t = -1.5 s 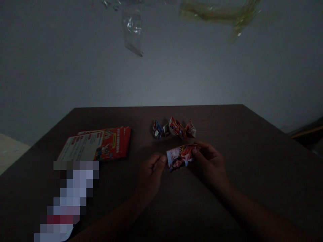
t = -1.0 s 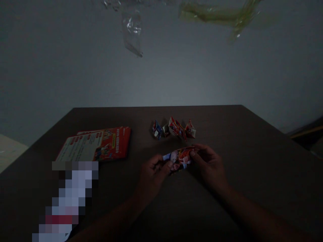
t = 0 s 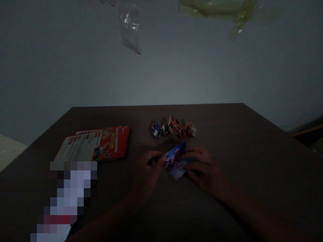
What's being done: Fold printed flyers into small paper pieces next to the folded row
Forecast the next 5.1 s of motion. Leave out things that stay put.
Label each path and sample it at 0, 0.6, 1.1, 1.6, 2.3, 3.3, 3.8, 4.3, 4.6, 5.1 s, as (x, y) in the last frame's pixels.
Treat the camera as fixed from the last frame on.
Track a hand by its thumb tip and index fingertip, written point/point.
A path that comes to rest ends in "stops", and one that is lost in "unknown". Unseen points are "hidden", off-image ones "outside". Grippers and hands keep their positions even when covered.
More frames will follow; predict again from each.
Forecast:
folded blue and red printed flyer: (177, 161) (177, 163) (177, 163) (178, 160) (179, 156) (180, 155) (178, 151) stops
left hand: (165, 157)/(163, 157) (168, 163)/(170, 164) (162, 170)/(171, 161) (162, 169)/(170, 160) (163, 168)/(169, 160) (178, 184)/(180, 166) (179, 184)/(180, 165) (179, 183)/(178, 165) (179, 183)/(177, 165) (179, 184)/(176, 165)
right hand: (187, 168)/(183, 171) (184, 176)/(177, 169) (187, 178)/(182, 180) (181, 181)/(179, 179) (185, 171)/(182, 171) (185, 162)/(184, 166) (185, 160)/(187, 164) stops

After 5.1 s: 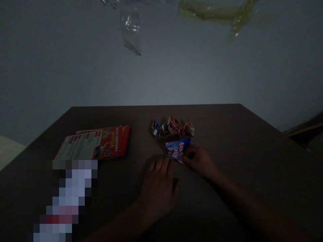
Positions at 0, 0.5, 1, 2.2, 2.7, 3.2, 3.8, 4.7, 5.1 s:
left hand: (178, 181)/(175, 163) (179, 180)/(175, 163) (177, 176)/(170, 161) (177, 175)/(171, 161) (177, 175)/(172, 160) (177, 175)/(172, 160) (177, 176)/(173, 161) stops

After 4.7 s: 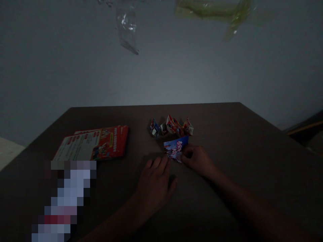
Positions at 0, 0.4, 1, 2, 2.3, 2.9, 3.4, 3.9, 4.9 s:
folded blue and red printed flyer: (175, 149) (175, 149) (175, 149) (175, 149) (176, 149) (178, 151) (180, 153) (181, 154) (177, 168)
left hand: (176, 177)/(172, 161) (176, 178)/(173, 162) (177, 179)/(175, 163) (178, 180)/(174, 161) (178, 180)/(174, 161) (178, 180)/(174, 160) (178, 181)/(174, 160) (178, 180)/(175, 161) (159, 167)/(166, 156)
right hand: (182, 157)/(185, 160) (183, 156)/(185, 160) (183, 156)/(185, 160) (180, 157)/(184, 160) (178, 161)/(183, 159) (187, 166)/(191, 166) (194, 170)/(196, 167) (190, 152)/(189, 147) (196, 162)/(190, 161)

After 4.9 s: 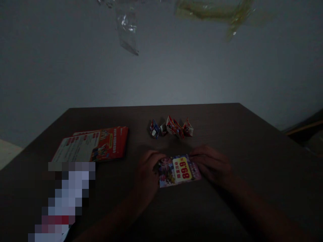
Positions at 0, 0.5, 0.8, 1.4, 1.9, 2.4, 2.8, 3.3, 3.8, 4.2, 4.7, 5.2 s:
folded blue and red printed flyer: (178, 169) (183, 178) (181, 173) (179, 165) (178, 163) (177, 161) stops
left hand: (160, 168)/(166, 157) (168, 171)/(173, 167) (166, 178)/(174, 172) (168, 171)/(166, 174) (167, 169)/(164, 172) stops
right hand: (197, 163)/(191, 162) (190, 173)/(184, 167) (189, 179)/(181, 171) (187, 173)/(180, 165) (186, 169)/(181, 163) (185, 168)/(186, 168) (186, 165)/(189, 158) (175, 184)/(171, 177) (174, 184)/(171, 177) (178, 181)/(178, 181) (192, 172)/(195, 176) (181, 167)/(189, 172)

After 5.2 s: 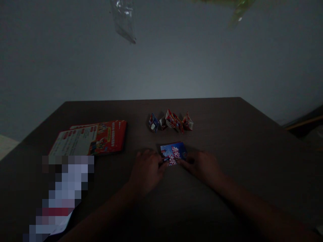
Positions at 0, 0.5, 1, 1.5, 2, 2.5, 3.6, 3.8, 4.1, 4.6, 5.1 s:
folded blue and red printed flyer: (174, 154) (175, 154) (176, 154) (178, 164) (176, 159) (177, 154) (180, 148) stops
left hand: (167, 163)/(162, 166) (162, 166)/(162, 163) (166, 165)/(165, 166) (165, 175)/(173, 166) (165, 166)/(174, 159) (164, 165)/(172, 160) (170, 174)/(177, 159) (171, 174)/(177, 159) (173, 172)/(174, 158) (168, 167)/(168, 157) (168, 166)/(171, 155)
right hand: (180, 160)/(188, 166) (181, 160)/(189, 165) (184, 158)/(187, 143) (183, 169)/(180, 168) (180, 180)/(173, 169) (181, 172)/(176, 170) (181, 153)/(184, 160) (181, 152)/(184, 160) stops

